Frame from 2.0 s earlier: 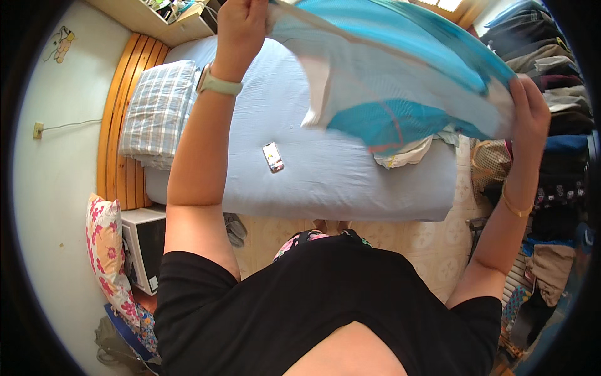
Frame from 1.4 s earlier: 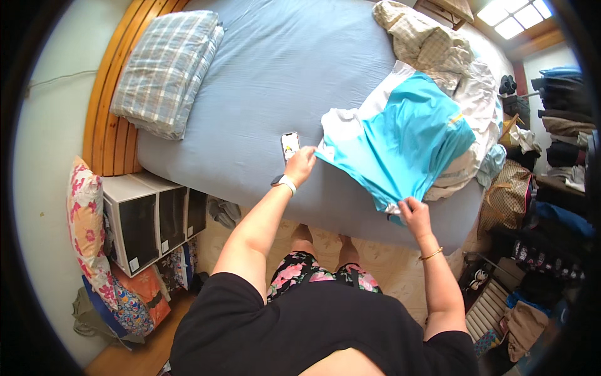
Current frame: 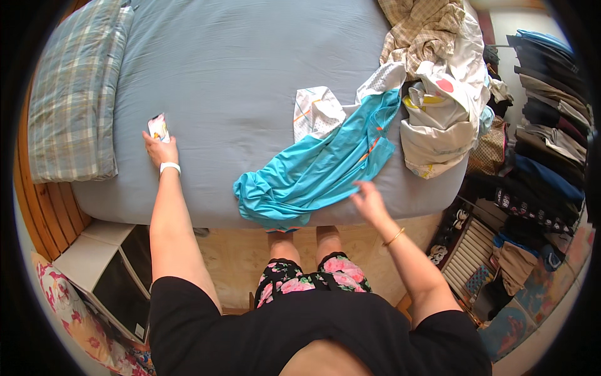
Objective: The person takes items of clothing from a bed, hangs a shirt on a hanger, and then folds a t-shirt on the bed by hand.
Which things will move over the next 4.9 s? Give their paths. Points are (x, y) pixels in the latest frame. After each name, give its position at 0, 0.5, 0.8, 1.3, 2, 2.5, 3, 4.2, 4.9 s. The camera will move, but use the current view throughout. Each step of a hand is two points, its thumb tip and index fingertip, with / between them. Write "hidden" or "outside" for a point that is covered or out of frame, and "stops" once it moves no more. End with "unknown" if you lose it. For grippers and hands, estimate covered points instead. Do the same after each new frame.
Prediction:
turquoise and white t-shirt: (324, 164) (326, 160) (332, 162) (429, 212) (480, 176) outside (361, 127) (299, 183) (301, 168)
smartphone with lit screen: (159, 130) (182, 117) stops
left hand: (170, 138)/(142, 132) (236, 204)/(218, 201) (274, 210)/(268, 212) (49, 279)/(66, 247) unknown
right hand: (345, 201)/(348, 188) (393, 170)/(395, 165) (437, 200)/(432, 195) (563, 185)/(558, 174) (578, 180)/(574, 156) (538, 310)/(545, 288) (565, 135)/(558, 122) (387, 240)/(389, 238) (385, 175)/(392, 163)

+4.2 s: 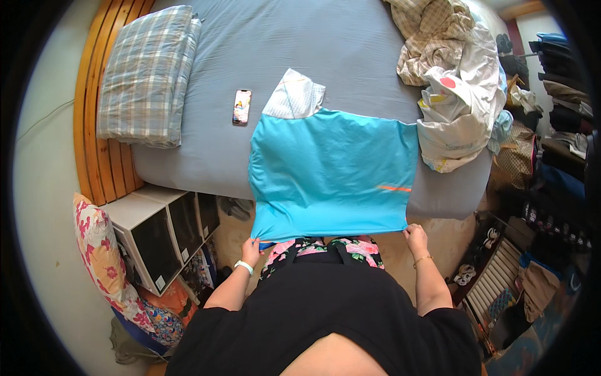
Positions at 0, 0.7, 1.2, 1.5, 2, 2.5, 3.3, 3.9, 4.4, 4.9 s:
turquoise and white t-shirt: (331, 169) (333, 156) (333, 153) (331, 117) (333, 116) (331, 115) (332, 133) (332, 126) (319, 119) (304, 119)
left hand: (258, 237)/(260, 240) (262, 153)/(251, 141) (271, 98)/(268, 99) (261, 63)/(257, 59) (279, 129)/(286, 116) (288, 136)/(282, 130) (266, 199)/(268, 196) (269, 157)/(259, 152) (269, 166)/(260, 160) (266, 168)/(262, 166)
right hand: (405, 231)/(407, 230) (406, 170)/(414, 160) (408, 125)/(410, 123) (416, 88)/(419, 80) (404, 141)/(404, 134) (409, 158)/(408, 154) (411, 187)/(409, 184) (413, 161)/(417, 153) (274, 135)/(273, 127) (298, 126)/(299, 124)

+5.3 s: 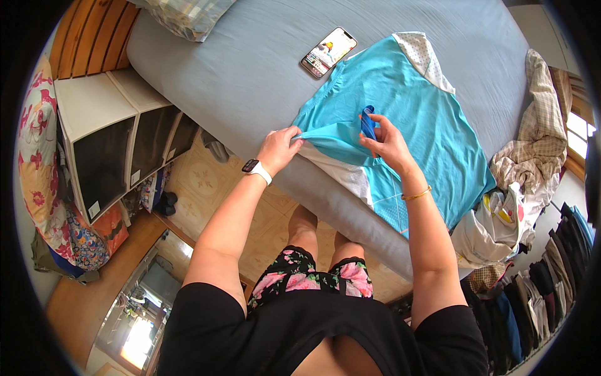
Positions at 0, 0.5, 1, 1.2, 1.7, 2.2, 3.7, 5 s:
turquoise and white t-shirt: (399, 127) (384, 138) (389, 144) (383, 146) (389, 142) (389, 151) (404, 135) (399, 149)
left hand: (302, 142)/(298, 136) (296, 141)/(292, 138) (303, 147)/(308, 136) (329, 165)/(337, 155) (326, 157)/(329, 138) (327, 143)/(326, 125) (352, 92)/(356, 88) (269, 143)/(265, 141)
right hand: (363, 141)/(365, 124) (384, 122)/(379, 110) (381, 127)/(377, 120) (375, 128)/(369, 121) (387, 128)/(386, 123) (376, 135)/(369, 125) (386, 150)/(384, 143) (418, 243)/(421, 246)

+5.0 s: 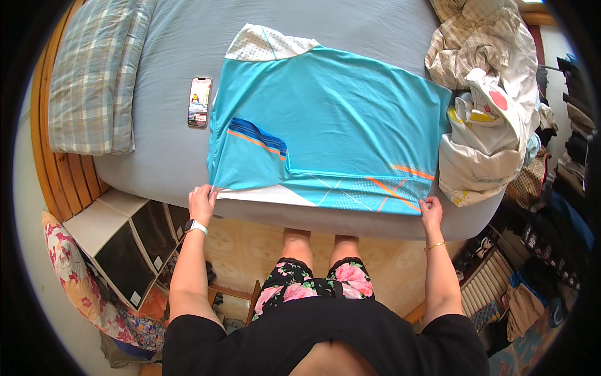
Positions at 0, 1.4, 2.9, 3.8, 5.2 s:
turquoise and white t-shirt: (329, 127) (321, 156) (295, 152) (313, 153) (344, 157)
left hand: (215, 192)/(211, 192) (231, 160)/(231, 147) (260, 170)/(249, 160) (243, 170)/(235, 166) (308, 153)/(310, 148)
right hand: (421, 201)/(426, 202) (436, 164)/(435, 161) (295, 186)/(300, 182) (320, 190)/(314, 182) (443, 157)/(444, 161)

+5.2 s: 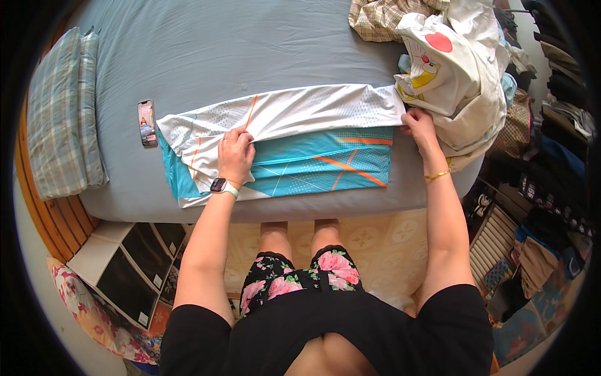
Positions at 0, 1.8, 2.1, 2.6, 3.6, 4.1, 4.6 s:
turquoise and white t-shirt: (286, 141) (264, 134) (266, 133) (278, 135) (272, 135) (289, 149) (262, 169)
left hand: (251, 146)/(250, 140) (206, 152)/(201, 156) (198, 162)/(192, 160) (309, 187)/(314, 190) (355, 170)/(358, 169) (389, 207)/(393, 199) (319, 225)/(328, 222)
right hand: (401, 118)/(403, 122) (284, 167)/(284, 161) (345, 149)/(343, 149) (401, 97)/(409, 85) (397, 90)/(400, 84) (431, 128)/(438, 124) (366, 138)/(360, 127)

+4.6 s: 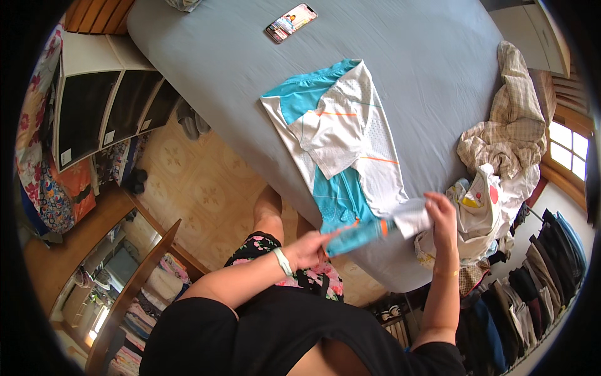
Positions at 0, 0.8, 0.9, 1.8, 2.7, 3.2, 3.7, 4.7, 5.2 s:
turquoise and white t-shirt: (343, 155) (336, 130) (340, 134) (334, 125) stops
left hand: (338, 230)/(344, 233) (305, 169)/(294, 161) (300, 154)/(288, 148) (312, 181)/(307, 183) (311, 175)/(301, 169) (312, 173)/(302, 168) (297, 149)/(286, 144) (269, 109)/(266, 105) (277, 105)/(271, 101)
right hand: (427, 205)/(425, 195) (402, 169)/(409, 169) (401, 170)/(404, 171) (395, 160)/(400, 160) (394, 168)/(397, 167) (394, 168)/(396, 167) (403, 166)/(405, 166) (337, 179)/(344, 173) (370, 77)/(377, 75)

